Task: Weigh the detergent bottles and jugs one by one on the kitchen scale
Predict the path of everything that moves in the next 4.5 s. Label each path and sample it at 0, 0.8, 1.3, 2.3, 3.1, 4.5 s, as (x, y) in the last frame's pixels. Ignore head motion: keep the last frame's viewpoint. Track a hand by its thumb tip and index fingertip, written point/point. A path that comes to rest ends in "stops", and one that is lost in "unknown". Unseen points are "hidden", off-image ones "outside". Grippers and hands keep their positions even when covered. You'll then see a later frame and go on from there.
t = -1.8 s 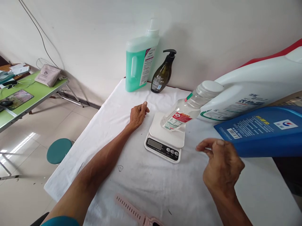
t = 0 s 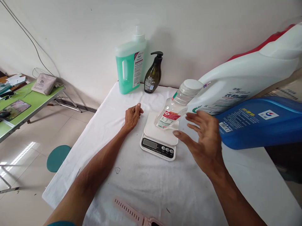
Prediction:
clear bottle with red label: (176, 108) (236, 117) (225, 113) stops
dark olive pump bottle: (153, 75) (153, 75) (153, 75) (153, 78) hidden (179, 109)
right hand: (172, 130)/(194, 113) (203, 114)/(231, 109) (202, 110)/(231, 109) (149, 73)/(155, 65) unknown

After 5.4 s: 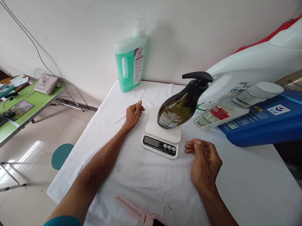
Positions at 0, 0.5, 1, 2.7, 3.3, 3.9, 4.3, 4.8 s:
dark olive pump bottle: (181, 105) (180, 106) (230, 119) (259, 131) stops
translucent jug of green detergent: (131, 62) (131, 62) (131, 62) (131, 64) (137, 72) (195, 90) stops
left hand: (141, 99)/(143, 112) (141, 99)/(143, 112) (141, 100)/(143, 112) (129, 56)/(123, 62) (136, 67)/(119, 80) (191, 88)/(153, 100) (190, 86)/(154, 98) (137, 79)/(147, 96)
right hand: (197, 139)/(192, 142) (166, 107)/(193, 91) (203, 112)/(224, 104) (204, 142)/(205, 144) (208, 142)/(203, 143) (210, 143)/(205, 143) (208, 143)/(204, 143) (207, 143)/(204, 143)

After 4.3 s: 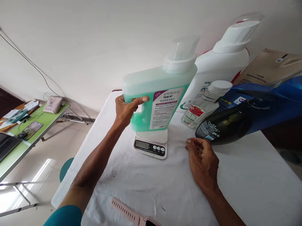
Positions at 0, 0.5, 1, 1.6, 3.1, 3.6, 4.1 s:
translucent jug of green detergent: (158, 97) (158, 98) (158, 98) (158, 98) (152, 72) (168, 73) (170, 73)
left hand: (149, 96)/(130, 107) (113, 95)/(128, 106) (128, 110)/(127, 124) (127, 109)/(128, 124) (148, 64)/(139, 79) (166, 65)/(157, 78) (170, 70)/(155, 71)

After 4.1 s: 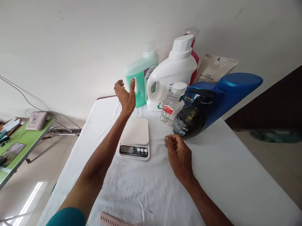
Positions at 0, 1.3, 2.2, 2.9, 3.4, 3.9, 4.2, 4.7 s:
dark olive pump bottle: (191, 119) (196, 111) (130, 115) (132, 115) (132, 115) (132, 115) (132, 115) (132, 112)
left hand: (137, 78)/(127, 80) (214, 136)/(187, 106) (136, 125)/(128, 112) (106, 114)/(112, 118) (105, 121)/(111, 127) (107, 121)/(112, 127) (121, 125)/(110, 111) (141, 128)/(128, 114)
right hand: (166, 137)/(166, 141) (156, 144)/(163, 151) stops

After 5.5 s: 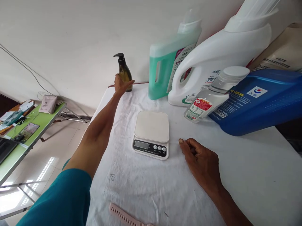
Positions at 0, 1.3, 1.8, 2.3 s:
dark olive pump bottle: (125, 75) (123, 83) stops
right hand: (180, 140)/(188, 155) (181, 147)/(188, 157) (182, 149)/(180, 152) (181, 147)/(180, 149)

